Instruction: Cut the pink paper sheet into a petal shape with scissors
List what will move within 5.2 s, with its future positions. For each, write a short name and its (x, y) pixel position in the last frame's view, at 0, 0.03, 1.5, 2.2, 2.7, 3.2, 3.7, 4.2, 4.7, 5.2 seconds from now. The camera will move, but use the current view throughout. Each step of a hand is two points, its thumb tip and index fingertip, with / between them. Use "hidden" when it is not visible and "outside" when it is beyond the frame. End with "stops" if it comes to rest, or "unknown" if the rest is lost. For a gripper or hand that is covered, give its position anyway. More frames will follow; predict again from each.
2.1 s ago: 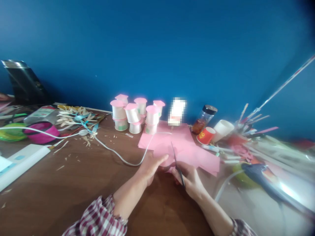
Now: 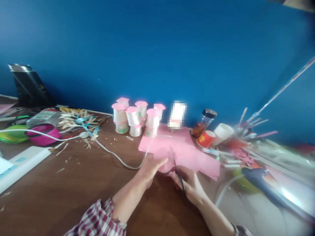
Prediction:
dark-handled scissors: (176, 168) (176, 169) (176, 169) (185, 163) (185, 163) (182, 163) (175, 168) stops
round pink paper petal: (164, 159) (164, 159) (164, 160) (169, 160) (170, 158) (168, 157) (163, 154) stops
left hand: (169, 158)/(169, 156) (168, 158)/(169, 156) (168, 158)/(166, 154) (172, 166)/(173, 160) (175, 162)/(175, 160) (174, 161)/(175, 160) (169, 156)/(168, 156) (169, 158)/(168, 159) stops
right hand: (172, 174)/(170, 175) (172, 174)/(170, 175) (172, 175)/(171, 175) (177, 168)/(179, 160) (177, 166)/(179, 155) (175, 167)/(176, 157) (172, 172)/(168, 167) (171, 172)/(168, 168) stops

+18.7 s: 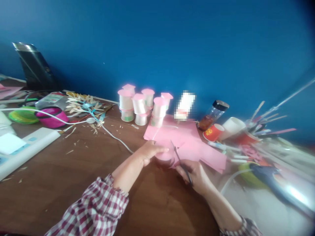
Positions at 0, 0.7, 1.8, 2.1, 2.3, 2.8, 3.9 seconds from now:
dark-handled scissors: (180, 163) (180, 162) (191, 157) (198, 155) (197, 155) (196, 155) (223, 152)
round pink paper petal: (165, 150) (164, 150) (126, 144) (128, 138) (132, 134) (143, 139) (141, 139)
pink paper sheet: (192, 150) (192, 150) (192, 150) (192, 150) (192, 150) (192, 150) (195, 158)
left hand: (170, 148)/(164, 143) (168, 149)/(162, 143) (126, 143)/(125, 143) (126, 138)/(125, 130) (130, 134)/(129, 126) (142, 133)/(141, 134) (182, 147)/(179, 152)
right hand: (176, 166)/(176, 171) (176, 166)/(178, 173) (185, 160)/(182, 158) (190, 157)/(188, 155) (191, 156)/(188, 157) (190, 157)/(187, 154) (218, 148)/(213, 152)

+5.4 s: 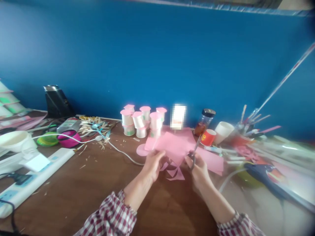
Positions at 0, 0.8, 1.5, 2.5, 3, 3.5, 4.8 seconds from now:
dark-handled scissors: (194, 153) (187, 157) (181, 160) (179, 159) (178, 161) stops
pink paper sheet: (172, 147) (167, 147) (160, 144) (157, 145) (160, 145) stops
left hand: (166, 150)/(163, 152) (171, 155)/(172, 156) (164, 150)/(165, 154) (161, 149)/(162, 150) (167, 147)/(165, 149) (167, 151)/(167, 152) (168, 151)/(167, 152)
right hand: (185, 155)/(188, 151) (177, 161)/(180, 159) (175, 163)/(175, 157) (174, 164)/(173, 158) (174, 163)/(171, 160) (172, 166)/(168, 163) (171, 166)/(169, 164)

